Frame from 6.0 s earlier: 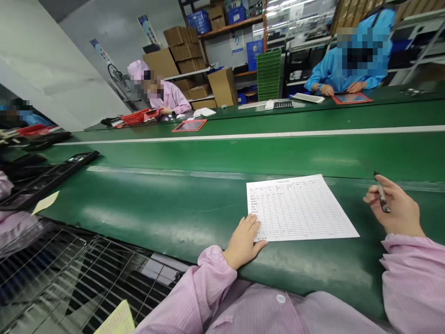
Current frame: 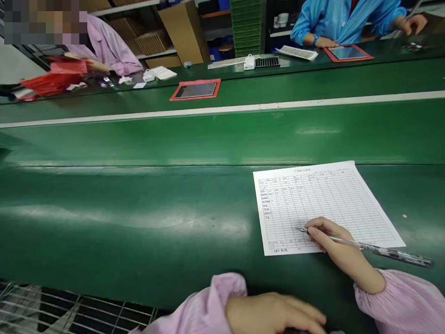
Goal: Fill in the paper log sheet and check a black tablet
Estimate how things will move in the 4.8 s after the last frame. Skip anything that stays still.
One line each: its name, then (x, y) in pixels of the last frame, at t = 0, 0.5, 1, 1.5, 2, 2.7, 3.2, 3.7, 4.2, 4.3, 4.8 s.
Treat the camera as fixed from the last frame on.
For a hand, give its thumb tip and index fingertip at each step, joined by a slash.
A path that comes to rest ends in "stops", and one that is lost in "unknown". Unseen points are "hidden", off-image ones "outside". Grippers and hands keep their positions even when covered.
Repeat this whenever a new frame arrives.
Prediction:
clear ballpoint pen with black grip: (363, 246) (354, 244) (358, 252) (348, 229) (338, 230) (336, 227) stops
right hand: (306, 226)/(304, 231) (303, 224)/(296, 226) (302, 227)/(295, 229) (301, 208)/(297, 214) (302, 218)/(296, 220) (304, 217)/(298, 215) (304, 216)/(298, 220) stops

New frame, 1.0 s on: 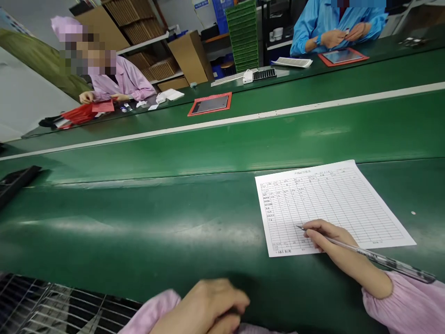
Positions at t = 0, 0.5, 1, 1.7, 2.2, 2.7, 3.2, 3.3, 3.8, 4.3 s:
clear ballpoint pen with black grip: (364, 252) (351, 229) (342, 230) (339, 228) (340, 227) (339, 226) (338, 225) (338, 224) (338, 225) (340, 228)
left hand: (241, 313)/(251, 314) (283, 239)/(278, 224) (277, 235)/(273, 222) (277, 229)/(273, 220) (276, 225)/(273, 220) (275, 224)/(272, 221) unknown
right hand: (305, 229)/(300, 231) (302, 210)/(301, 216) (306, 220)/(300, 223) (307, 218)/(302, 217) (306, 217)/(301, 222) stops

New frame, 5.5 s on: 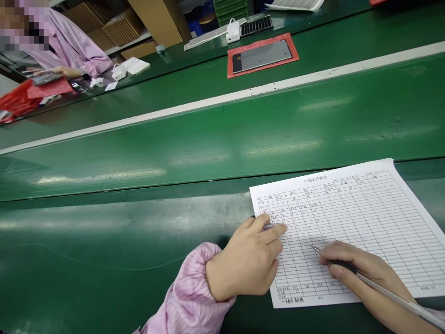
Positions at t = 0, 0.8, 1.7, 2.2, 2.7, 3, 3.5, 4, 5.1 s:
clear ballpoint pen with black grip: (380, 288) (412, 310) outside outside outside outside outside (434, 290) (418, 284)
left hand: (277, 259)/(275, 255) (282, 283)/(283, 276) (298, 278)/(290, 279) (298, 279)/(291, 279) (298, 279)/(291, 278) (304, 294)/(291, 277) (291, 316)/(283, 284) (277, 238)/(278, 222) (265, 226)/(279, 216)
right hand: (324, 260)/(316, 261) (326, 262)/(317, 256) (321, 294)/(340, 329) (324, 292)/(336, 326) (322, 293)/(338, 326) (341, 284)/(365, 319) (368, 258)/(358, 263) (371, 258)/(358, 264) (372, 260)/(358, 261)

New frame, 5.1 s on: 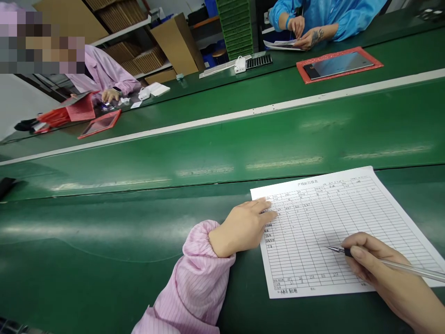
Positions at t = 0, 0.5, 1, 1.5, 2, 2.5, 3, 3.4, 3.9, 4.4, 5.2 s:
clear ballpoint pen with black grip: (388, 263) (389, 264) (388, 264) (389, 264) (391, 265) (391, 265) (394, 265) (398, 267) (399, 268) stops
left hand: (263, 222)/(276, 214) (263, 220)/(274, 214) (262, 221)/(277, 217) (261, 221)/(278, 217) (263, 226)/(278, 220) (263, 230)/(281, 227) (261, 233)/(285, 235) (269, 228)/(286, 220) (265, 221)/(286, 215) (268, 222)/(288, 220) (267, 221)/(287, 220)

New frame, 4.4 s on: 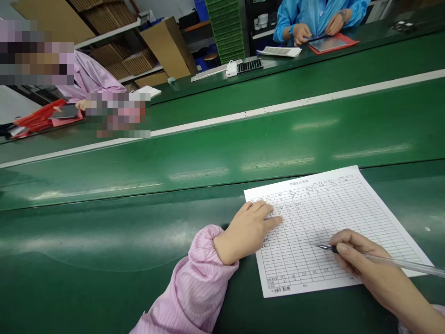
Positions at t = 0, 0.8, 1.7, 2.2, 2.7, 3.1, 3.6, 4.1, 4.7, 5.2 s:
clear ballpoint pen with black grip: (382, 260) (383, 260) (384, 260) (384, 260) (384, 261) (385, 261) (407, 273) (418, 321) (399, 325) (398, 324)
left hand: (261, 223)/(280, 220) (261, 221)/(279, 220) (262, 222)/(281, 220) (261, 223)/(281, 220) (262, 223)/(280, 220) (266, 223)/(281, 220) (275, 238)/(281, 219) (278, 255)/(286, 228) (277, 250)/(286, 229) (277, 250)/(286, 229)
right hand: (334, 238)/(331, 253) (333, 238)/(330, 253) (334, 239)/(332, 254) (334, 239)/(331, 253) (333, 238)/(331, 253) (335, 240)/(332, 252) (335, 244)/(330, 248) (326, 265)/(328, 272) (310, 270)/(331, 300) (312, 268)/(330, 298)

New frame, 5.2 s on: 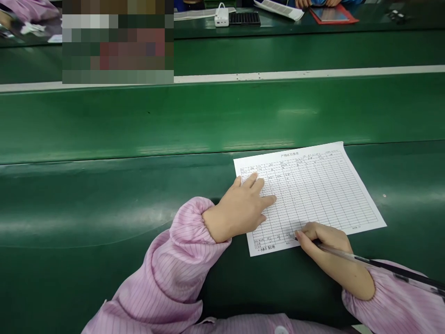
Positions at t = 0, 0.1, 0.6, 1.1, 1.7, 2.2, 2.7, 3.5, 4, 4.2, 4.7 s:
clear ballpoint pen with black grip: (367, 263) (367, 263) (376, 242) (392, 210) (376, 210) stops
left hand: (264, 217)/(273, 198) (264, 217)/(273, 198) (263, 217)/(273, 198) (266, 208)/(270, 197) (270, 207)/(275, 187) (270, 207)/(276, 186) (269, 207)/(276, 185) (270, 206)/(277, 186) (270, 206)/(274, 183) stops
right hand: (298, 229)/(312, 251) (297, 230)/(311, 252) (309, 220)/(326, 243) (337, 194)/(344, 212) (337, 195)/(341, 213) stops

